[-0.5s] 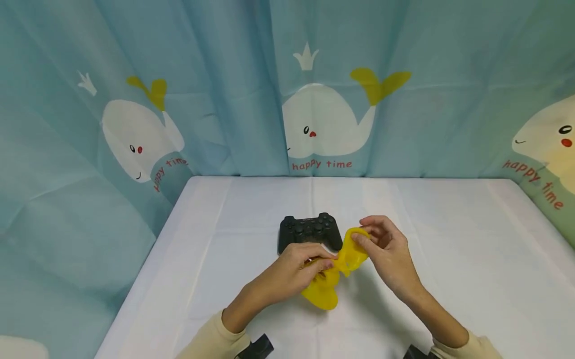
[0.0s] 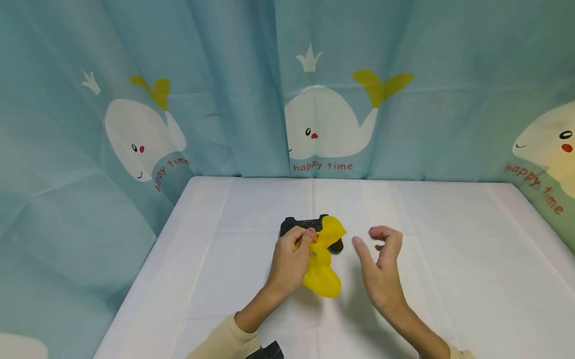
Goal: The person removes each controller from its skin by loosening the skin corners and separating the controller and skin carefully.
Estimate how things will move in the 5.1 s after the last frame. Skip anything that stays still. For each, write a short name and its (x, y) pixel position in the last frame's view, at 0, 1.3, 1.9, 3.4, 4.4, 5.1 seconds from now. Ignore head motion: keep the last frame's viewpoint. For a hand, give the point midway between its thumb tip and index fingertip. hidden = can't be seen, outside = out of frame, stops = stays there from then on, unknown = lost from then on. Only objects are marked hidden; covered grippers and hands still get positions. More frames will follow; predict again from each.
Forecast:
yellow silicone controller skin: (323, 256) (342, 251) (333, 260) (339, 254) (344, 273) (333, 265)
left hand: (319, 239) (331, 244) (311, 243) (321, 257) (323, 260) (320, 235)

